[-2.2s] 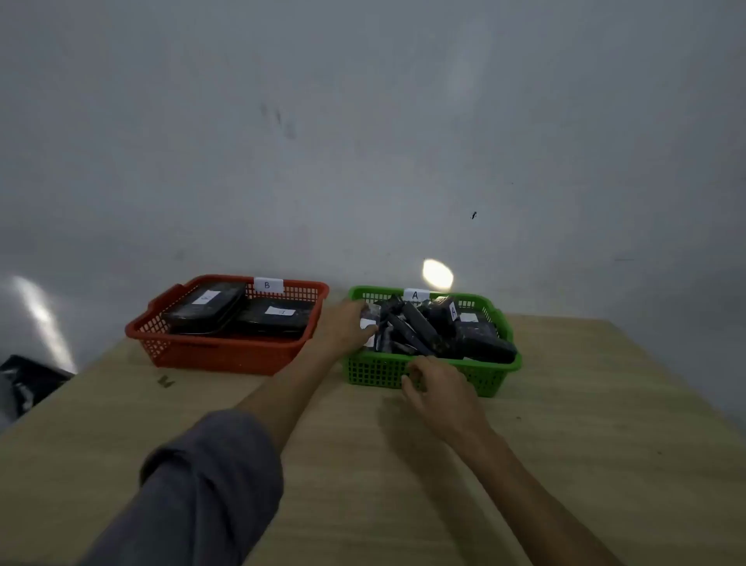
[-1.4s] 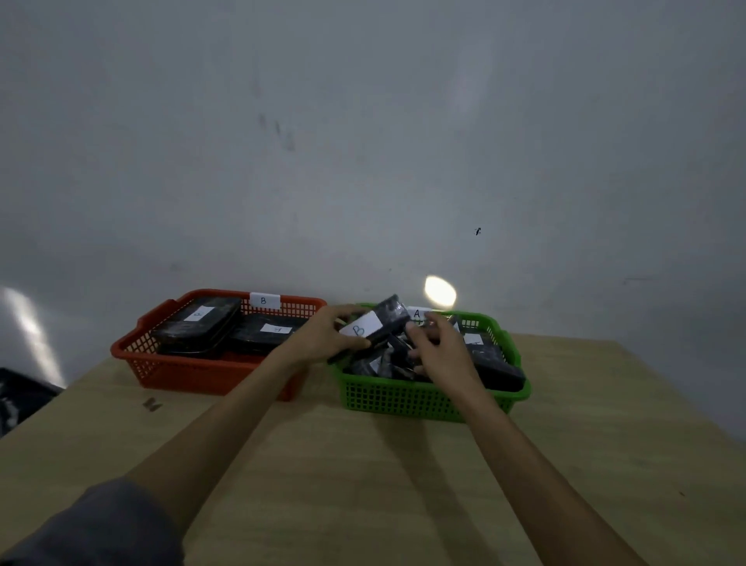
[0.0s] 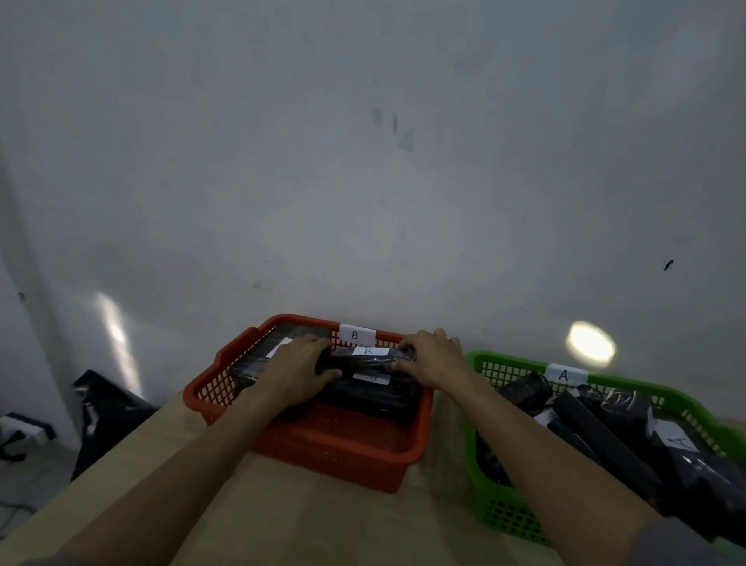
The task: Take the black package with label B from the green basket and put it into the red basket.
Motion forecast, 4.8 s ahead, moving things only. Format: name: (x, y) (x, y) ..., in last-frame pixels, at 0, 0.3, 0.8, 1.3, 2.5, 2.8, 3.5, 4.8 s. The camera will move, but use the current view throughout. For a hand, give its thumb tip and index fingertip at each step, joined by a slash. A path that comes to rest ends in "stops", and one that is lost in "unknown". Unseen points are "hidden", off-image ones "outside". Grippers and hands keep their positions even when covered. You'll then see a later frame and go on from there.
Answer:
flat black package labeled B: hidden hidden hidden hidden (530, 427) (514, 348) (362, 370) (363, 370)
left hand: (340, 369)/(332, 341) (338, 374)/(333, 342) (346, 372)/(341, 341) (514, 426)/(505, 397) (521, 389)/(502, 372) (494, 305)/(487, 305) (333, 356)/(330, 353) (571, 449)/(550, 407)
right hand: (392, 360)/(399, 345) (396, 361)/(407, 352) (399, 349)/(408, 342) (555, 364)/(540, 360) (581, 425)/(579, 412) (510, 413)/(546, 332) (376, 391)/(386, 367) (580, 439)/(613, 434)

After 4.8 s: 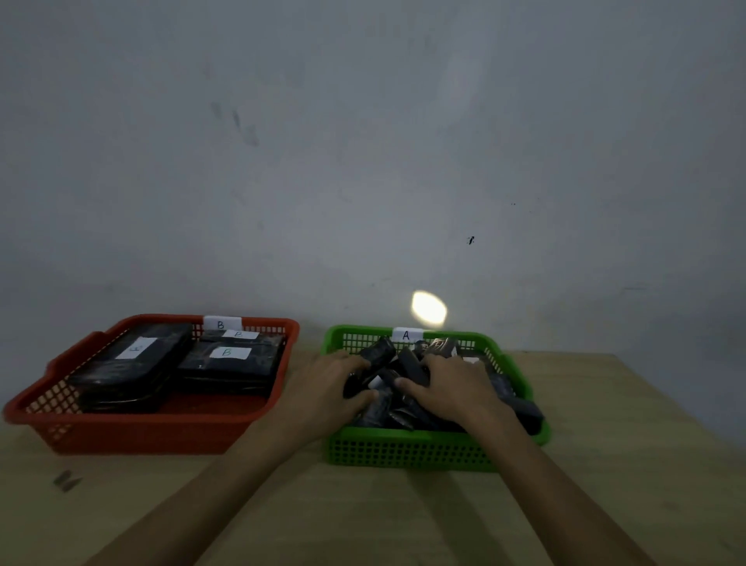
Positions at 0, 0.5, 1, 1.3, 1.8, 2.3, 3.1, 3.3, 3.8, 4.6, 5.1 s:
long black package labeled B: (414, 372) (426, 350) (437, 345) (416, 343) (410, 344) (245, 353) (203, 399) (205, 398) (207, 399) stops
square black package labeled A: hidden hidden hidden hidden hidden hidden hidden hidden hidden (418, 393) (406, 358)
left hand: (380, 387)/(372, 359) (393, 362)/(383, 347) (389, 397)/(400, 370) (393, 320)/(393, 333) (379, 335)/(379, 327) (215, 336)/(213, 335) (166, 384)/(175, 372) (169, 382)/(176, 370) (270, 365)/(266, 360) (407, 373)/(398, 372) (394, 353)/(389, 348)
right hand: (395, 379)/(425, 373) (448, 359)/(435, 355) (451, 352)/(448, 339) (458, 367)/(441, 342) (432, 367)/(437, 324) (253, 365)/(268, 335) (222, 404)/(233, 385) (222, 405)/(234, 382) (327, 355)/(334, 358) (453, 388)/(455, 390) (401, 390)/(417, 339)

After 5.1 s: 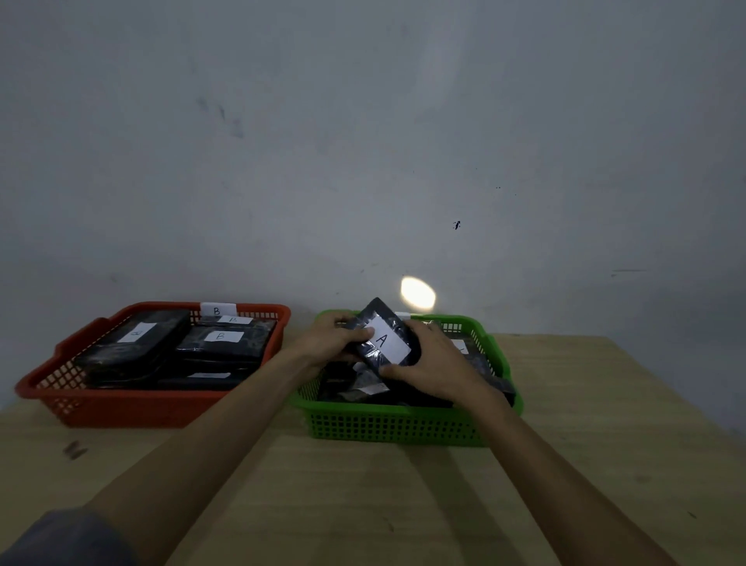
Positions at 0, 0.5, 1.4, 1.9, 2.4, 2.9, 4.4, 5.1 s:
square black package labeled A: (382, 337) (374, 331) (356, 372) (355, 384) stops
thin black package labeled B: (367, 389) (378, 389) (304, 303) (217, 301) (192, 308) (229, 314) stops
square black package labeled B: (488, 389) (488, 389) (488, 389) (488, 389) hidden hidden (467, 383) (431, 326)
left hand: (374, 334)/(370, 330) (371, 398)/(344, 396) (273, 294)/(280, 291) (186, 303)/(183, 296) (163, 308)/(163, 305) (200, 317)/(198, 305) (461, 382)/(457, 359) (396, 318)/(397, 318)
right hand: (378, 368)/(398, 320) (380, 370)/(392, 307) (369, 401)/(367, 338) (288, 329)/(308, 303) (196, 322)/(212, 297) (242, 322)/(251, 309) (471, 344)/(472, 361) (460, 326)/(459, 324)

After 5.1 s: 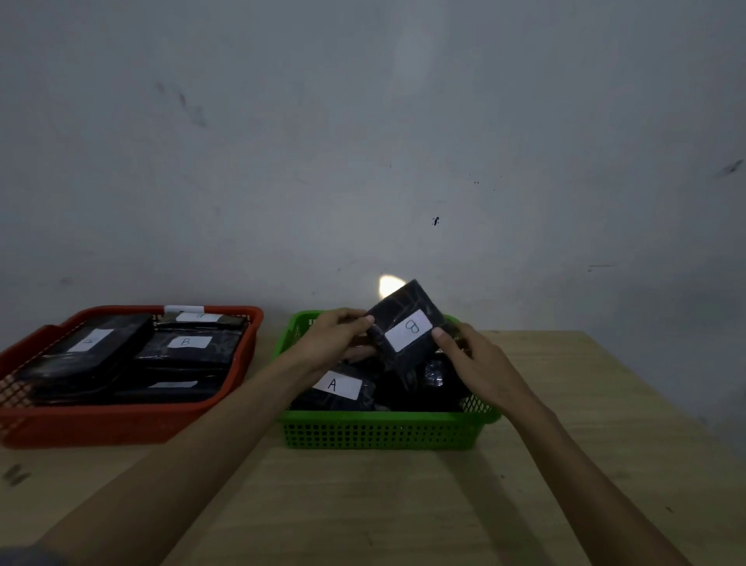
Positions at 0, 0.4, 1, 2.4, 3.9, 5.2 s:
square black package labeled B: (408, 327) (370, 307) (184, 310) (96, 323) stops
small black package labeled B: hidden hidden hidden hidden (441, 374) (453, 330)
small black package labeled A: (366, 347) (366, 347) (366, 347) (366, 347) (365, 343) (382, 344)
left hand: (371, 320)/(373, 319) (358, 334)/(358, 322) (155, 310)/(165, 320) (57, 358)/(41, 338) (382, 363)/(366, 315) (398, 366)/(390, 325)
right hand: (437, 327)/(436, 324) (399, 318)/(404, 304) (167, 349)/(215, 281) (132, 322)/(153, 304) (436, 374)/(439, 359) (461, 313)/(444, 326)

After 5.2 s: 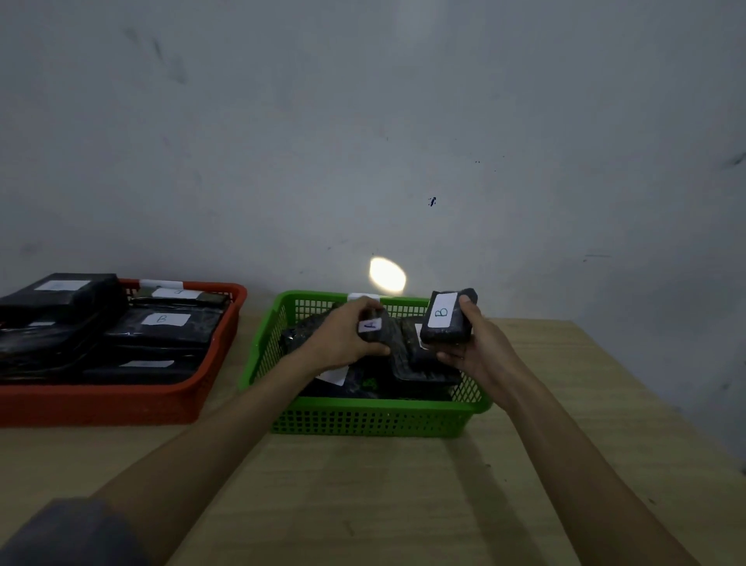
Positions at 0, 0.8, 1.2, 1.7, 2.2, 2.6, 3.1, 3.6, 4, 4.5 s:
small black package labeled B: (448, 316) (282, 322) (150, 337) (141, 376) (151, 381) (165, 381) (175, 379) stops
left hand: (389, 352)/(382, 309) (272, 355)/(253, 293) (142, 371)/(148, 319) (109, 371)/(116, 369) (141, 370)/(126, 380) (154, 376)/(136, 382) (155, 346)/(132, 360) (270, 332)/(265, 333) (328, 362)/(324, 328) (401, 350)/(372, 316)
right hand: (458, 299)/(439, 312) (290, 330)/(296, 309) (152, 346)/(181, 311) (152, 375)/(172, 366) (167, 375)/(179, 355) (189, 365)/(182, 354) (211, 326)/(202, 328) (330, 327)/(320, 331) (417, 347)/(413, 346) (410, 353)/(442, 330)

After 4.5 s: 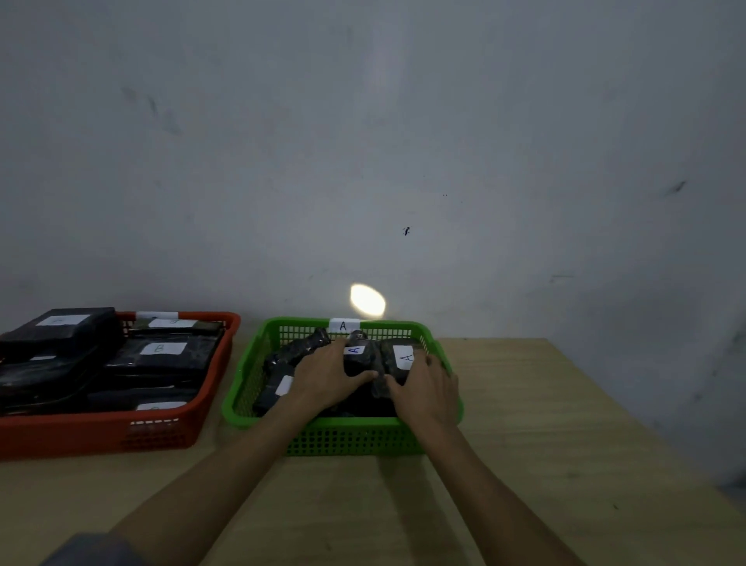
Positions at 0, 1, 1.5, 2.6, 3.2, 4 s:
small black package labeled A: (357, 354) (356, 388) (344, 396) stops
narrow black package labeled B: hidden hidden hidden (370, 327) (387, 327) (399, 344)
left hand: (377, 370)/(350, 339) (363, 402)/(369, 379) (349, 362)/(340, 332) (339, 344)/(377, 328) (349, 353)/(338, 314) (330, 380)/(342, 339)
right hand: (385, 373)/(416, 350) (383, 376)/(406, 365) (394, 359)/(408, 374) (402, 329)/(395, 345) (403, 328)/(389, 329) (422, 343)/(409, 355)

